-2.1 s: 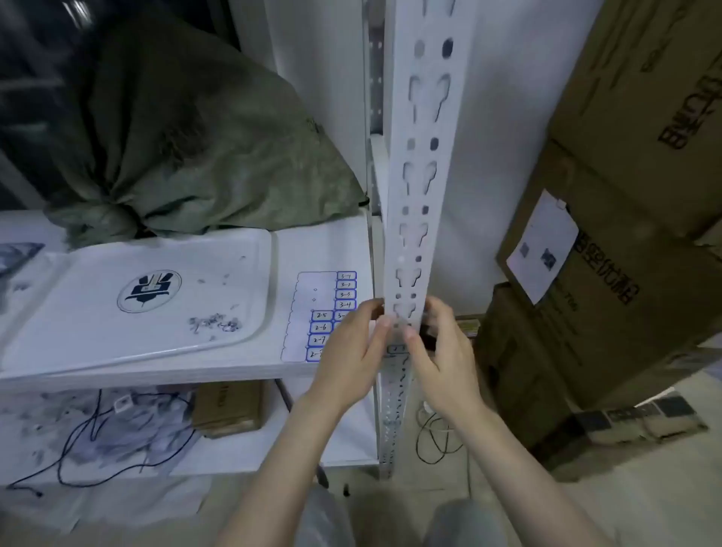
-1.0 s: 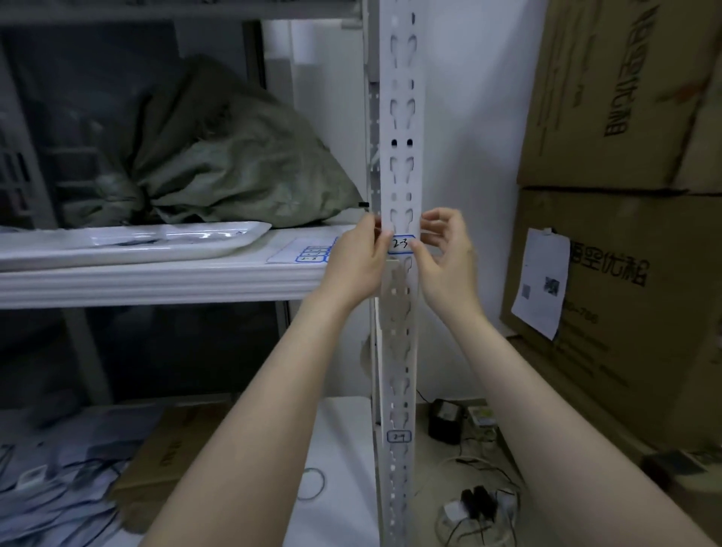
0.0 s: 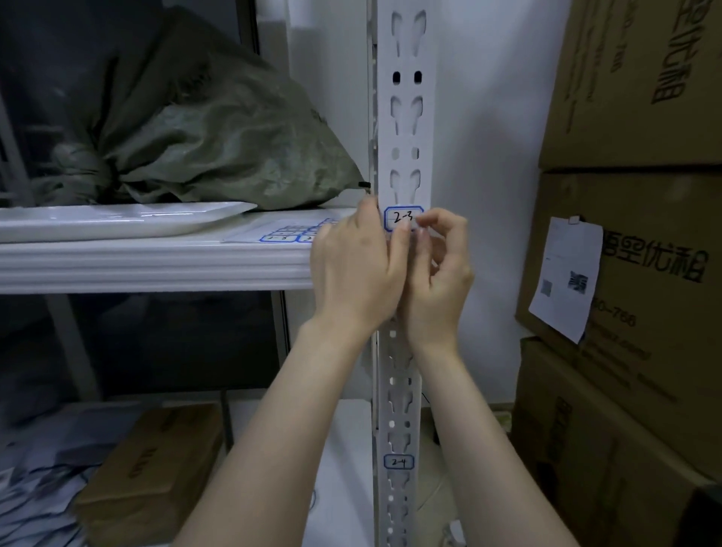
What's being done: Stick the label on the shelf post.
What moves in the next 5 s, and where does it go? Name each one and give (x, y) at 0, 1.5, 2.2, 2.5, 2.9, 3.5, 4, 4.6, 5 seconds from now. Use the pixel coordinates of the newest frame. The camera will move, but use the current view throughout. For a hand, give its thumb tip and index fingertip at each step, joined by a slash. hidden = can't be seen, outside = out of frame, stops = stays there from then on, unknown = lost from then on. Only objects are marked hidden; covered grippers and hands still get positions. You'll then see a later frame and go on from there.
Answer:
left hand: (403, 209)/(384, 218) (416, 203)/(384, 227) (397, 200)/(383, 228) (396, 201)/(383, 230) (404, 181)/(384, 213) (419, 202)/(396, 198) (416, 201)/(388, 195) (407, 218)/(387, 199) (405, 216)/(382, 202)
right hand: (423, 225)/(416, 219) (423, 233)/(399, 241) (430, 217)/(433, 204) (427, 212)/(425, 207) (427, 212)/(420, 209) (422, 209)/(426, 199) (433, 207)/(420, 212) (431, 212)/(425, 203) (429, 217)/(426, 206)

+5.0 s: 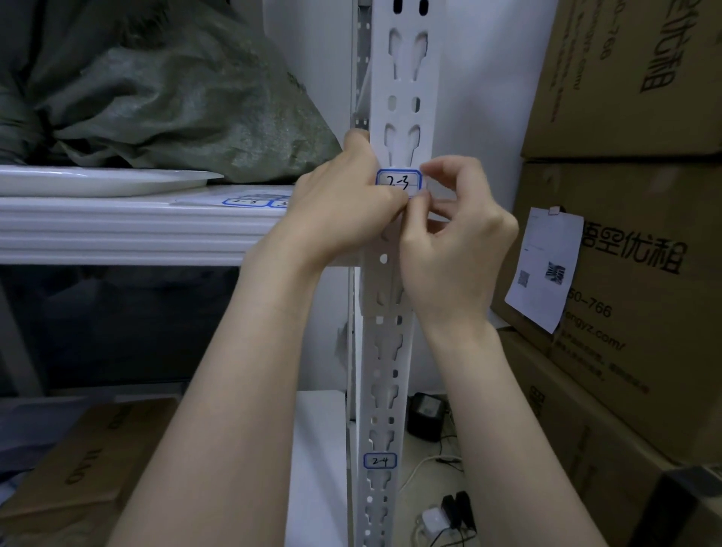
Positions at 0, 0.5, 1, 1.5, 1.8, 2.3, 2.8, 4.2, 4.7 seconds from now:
left hand: (399, 184)/(373, 166) (412, 180)/(381, 164) (402, 186)/(376, 163) (409, 182)/(381, 160) (402, 187)/(374, 164) (404, 184)/(375, 162) (390, 193)/(373, 162) (382, 175)/(376, 163) (385, 174)/(373, 164)
right hand: (427, 186)/(424, 173) (428, 201)/(408, 199) (433, 197)/(415, 181) (430, 197)/(410, 186) (430, 177)/(426, 166) (422, 175)/(416, 175) (445, 184)/(425, 162) (433, 195)/(435, 166) (432, 192)/(422, 166)

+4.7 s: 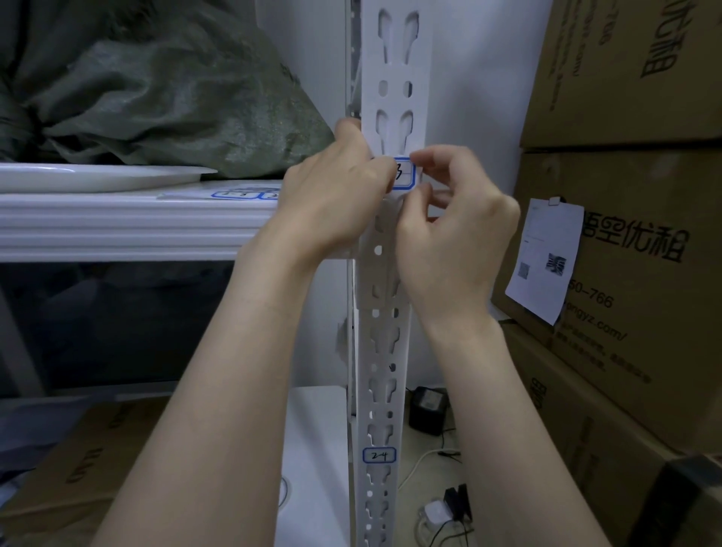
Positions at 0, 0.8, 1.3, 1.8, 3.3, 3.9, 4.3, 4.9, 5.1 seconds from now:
left hand: (378, 163)/(366, 153) (375, 161)/(362, 151) (372, 165)/(361, 153) (377, 163)/(361, 156) (405, 147)/(361, 154) (401, 150)/(361, 155) (405, 135)/(377, 143) (418, 144)/(392, 144) (433, 146)/(391, 158)
right hand: (426, 181)/(416, 154) (421, 181)/(414, 154) (417, 181)/(415, 154) (413, 166)/(423, 169) (447, 176)/(436, 165) (444, 177)/(435, 166) stops

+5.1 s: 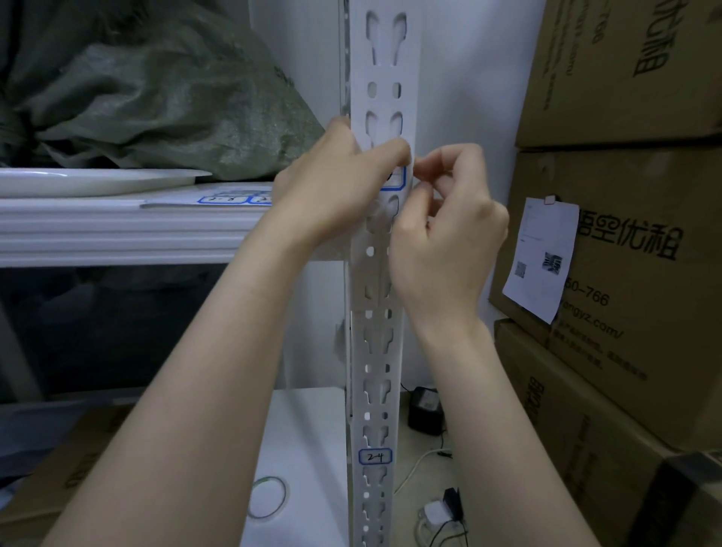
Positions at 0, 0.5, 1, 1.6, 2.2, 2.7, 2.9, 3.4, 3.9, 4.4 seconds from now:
left hand: (422, 147)/(382, 159) (394, 147)/(373, 151) (407, 146)/(379, 155) (378, 126)/(381, 165) (375, 127)/(376, 164) (369, 138)/(372, 172) (366, 144)/(370, 175) (372, 142)/(377, 172) (370, 143)/(370, 165) (376, 138)/(367, 155)
right hand: (431, 181)/(423, 170) (430, 183)/(420, 172) (429, 183)/(420, 172) (407, 166)/(417, 158) (403, 164)/(412, 159) (404, 157)/(409, 160) (410, 153)/(409, 162) stops

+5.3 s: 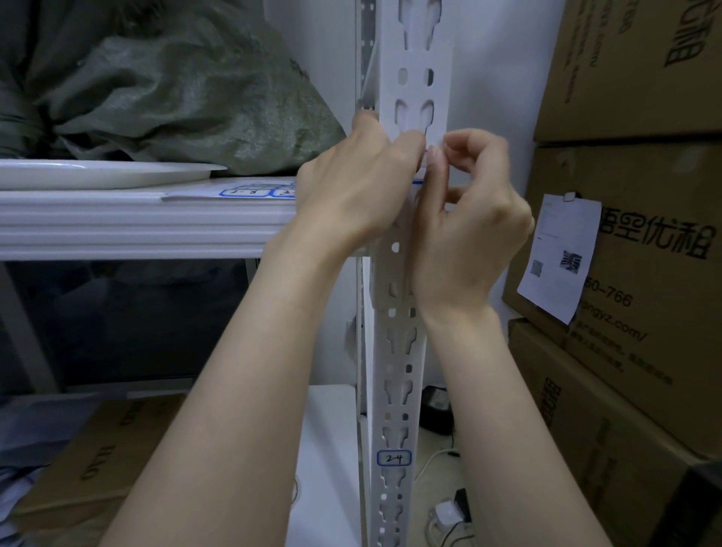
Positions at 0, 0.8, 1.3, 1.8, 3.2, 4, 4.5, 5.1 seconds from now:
right hand: (449, 140)/(453, 147) (449, 142)/(443, 160) (453, 146)/(451, 150) (438, 160)/(432, 164) (443, 145)/(442, 160) stops

